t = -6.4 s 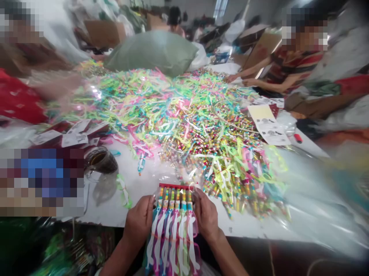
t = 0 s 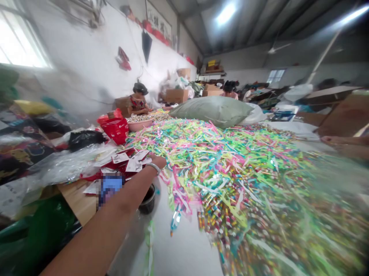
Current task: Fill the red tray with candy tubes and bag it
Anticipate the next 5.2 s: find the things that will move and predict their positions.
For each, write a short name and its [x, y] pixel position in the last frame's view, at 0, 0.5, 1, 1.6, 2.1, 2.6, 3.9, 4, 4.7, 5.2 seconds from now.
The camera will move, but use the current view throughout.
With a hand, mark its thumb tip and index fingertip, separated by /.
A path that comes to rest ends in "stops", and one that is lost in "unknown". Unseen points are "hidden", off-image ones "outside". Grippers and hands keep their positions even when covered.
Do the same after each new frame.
red patterned tray: hidden hidden [194, 153] [212, 214] [224, 234] hidden outside outside outside outside
red patterned tray: hidden hidden [191, 180] outside outside outside outside hidden [193, 202] [188, 199]

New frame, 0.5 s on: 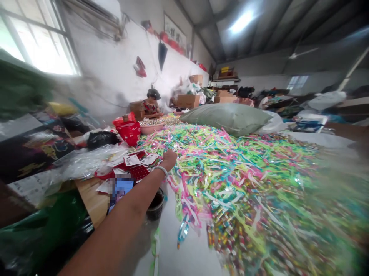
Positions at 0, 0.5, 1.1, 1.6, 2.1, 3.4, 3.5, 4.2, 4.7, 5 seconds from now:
red patterned tray: hidden [206, 162] [225, 233] [240, 258] hidden outside outside outside outside outside
red patterned tray: hidden [201, 190] outside outside outside hidden hidden [203, 214] [197, 209] [197, 209]
left hand: [180, 153]/[177, 151] [198, 163]/[197, 159] [217, 228]/[210, 217] [225, 245]/[215, 220] unknown

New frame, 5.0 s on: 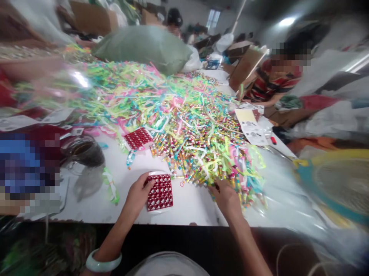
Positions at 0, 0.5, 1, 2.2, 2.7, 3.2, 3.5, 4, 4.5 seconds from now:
red patterned tray: [160, 192] [158, 196] [159, 194] [164, 194] [163, 199] [161, 200] [166, 196] stops
candy tube with yellow-green toy: [210, 176] [176, 172] [163, 161] [146, 173] [152, 178] [145, 175] [143, 176] [146, 175] [148, 175]
candy tube with light green toy: hidden hidden hidden [227, 170] [169, 176] [150, 180] [147, 180] [150, 179] [152, 179]
candy tube with green toy: hidden hidden hidden hidden hidden hidden hidden [200, 150] [190, 161]
candy tube with blue toy: hidden hidden hidden hidden hidden hidden hidden [192, 172] [166, 181]
left hand: [155, 180]/[155, 175] [151, 186]/[146, 171] [151, 191]/[150, 178] [159, 190]/[154, 174] [161, 199]/[159, 179] [157, 197]/[157, 184] [160, 196]/[157, 185] [160, 196]/[158, 183] [159, 197]/[158, 182]
right hand: [213, 186]/[213, 185] [165, 182]/[166, 180] [156, 173]/[158, 174] [235, 171]/[234, 172] [163, 182]/[160, 182] [164, 185]/[160, 183] [203, 175]/[196, 168] [207, 159]/[205, 157] [181, 173]/[183, 175]

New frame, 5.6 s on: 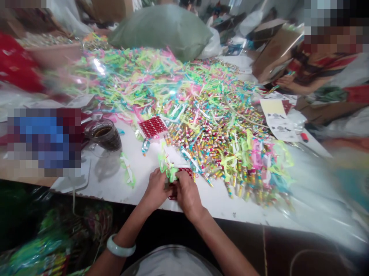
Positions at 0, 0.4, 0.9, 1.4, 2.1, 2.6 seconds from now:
candy tube with yellow-green toy: [164, 162] [163, 158] [165, 162] [157, 159] stops
candy tube with green toy: [171, 173] [170, 169] [170, 172] [163, 169] stops
candy tube with blue toy: [194, 164] [197, 164] [186, 169] [165, 174] stops
right hand: [176, 181]/[171, 178] [201, 174]/[201, 171] [177, 179]/[178, 182] [182, 173]/[179, 174] [255, 159]/[258, 161] [241, 158]/[239, 161]

